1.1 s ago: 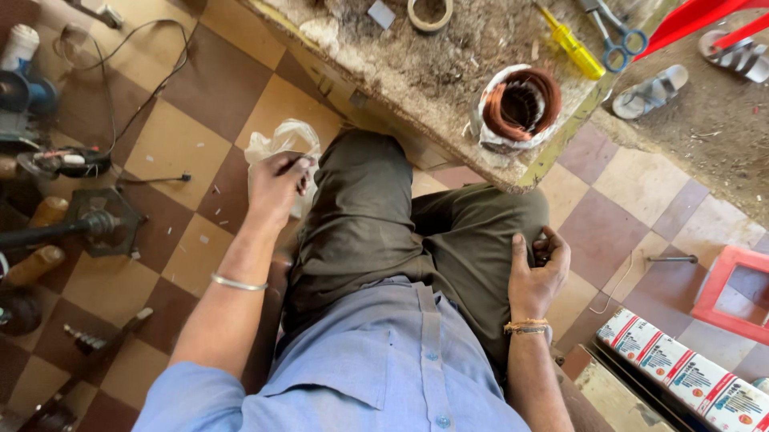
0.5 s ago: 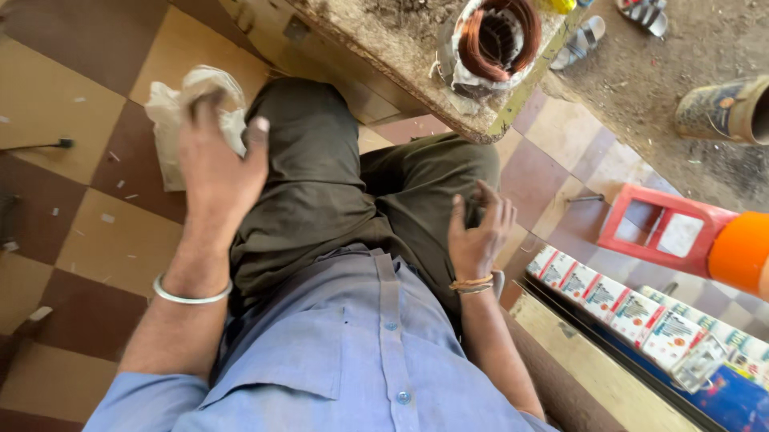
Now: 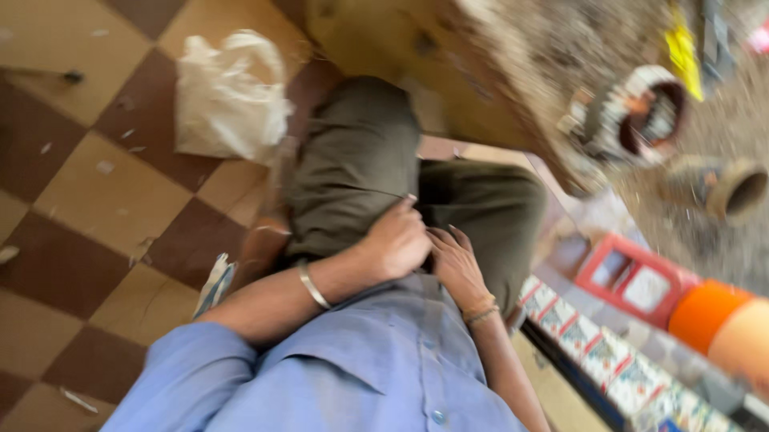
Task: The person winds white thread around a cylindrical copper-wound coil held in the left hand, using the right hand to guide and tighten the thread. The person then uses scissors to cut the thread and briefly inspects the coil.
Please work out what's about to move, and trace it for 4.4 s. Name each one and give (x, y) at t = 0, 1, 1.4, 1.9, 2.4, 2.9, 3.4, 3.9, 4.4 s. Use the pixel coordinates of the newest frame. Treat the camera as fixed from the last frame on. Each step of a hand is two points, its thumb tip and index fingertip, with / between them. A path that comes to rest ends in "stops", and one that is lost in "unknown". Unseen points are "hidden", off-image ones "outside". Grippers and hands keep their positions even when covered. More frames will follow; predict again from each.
cylindrical copper-wound coil: (637, 116) (637, 116) (637, 116) (637, 116) (637, 116) (622, 111) (622, 111) (649, 121) (661, 130)
left hand: (418, 250)/(409, 251) (434, 267)/(432, 259) (424, 268)/(406, 256) (480, 216)/(487, 200) (551, 109)/(628, 83) (568, 121)/(603, 115) (588, 105)/(605, 112) (595, 144)/(630, 136) (589, 124)/(618, 121)
right hand: (424, 260)/(421, 241) (422, 227)/(420, 223) (417, 223)/(415, 215) (402, 230)/(402, 216) (412, 234)/(405, 202) (414, 237)/(411, 203) (416, 246)/(414, 201) (412, 241)/(410, 198) (654, 180)/(694, 142)

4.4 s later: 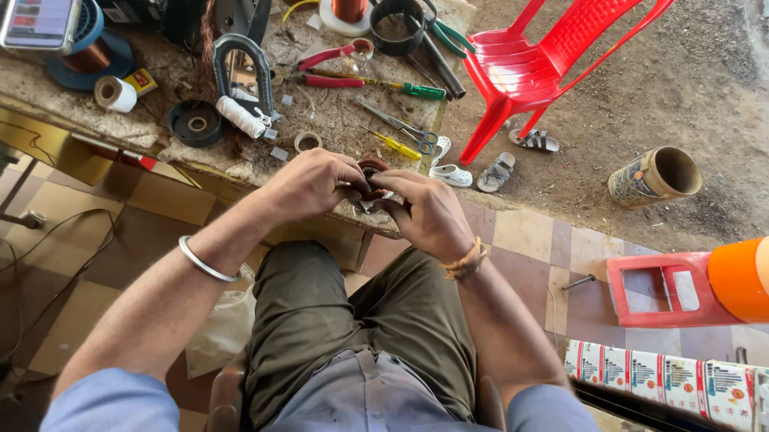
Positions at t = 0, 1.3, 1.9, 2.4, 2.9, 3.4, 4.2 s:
left hand: (352, 199)/(366, 189) (356, 169)/(344, 169) (355, 165)/(348, 169) (330, 155)/(329, 157) (325, 179)/(318, 167) (321, 180)/(322, 181) (303, 181)/(307, 174)
right hand: (383, 205)/(374, 180) (372, 165)/(366, 157) (367, 166)/(361, 155) (403, 151)/(402, 140) (388, 159)/(388, 161) (409, 160)/(404, 161) (387, 194)/(389, 189)

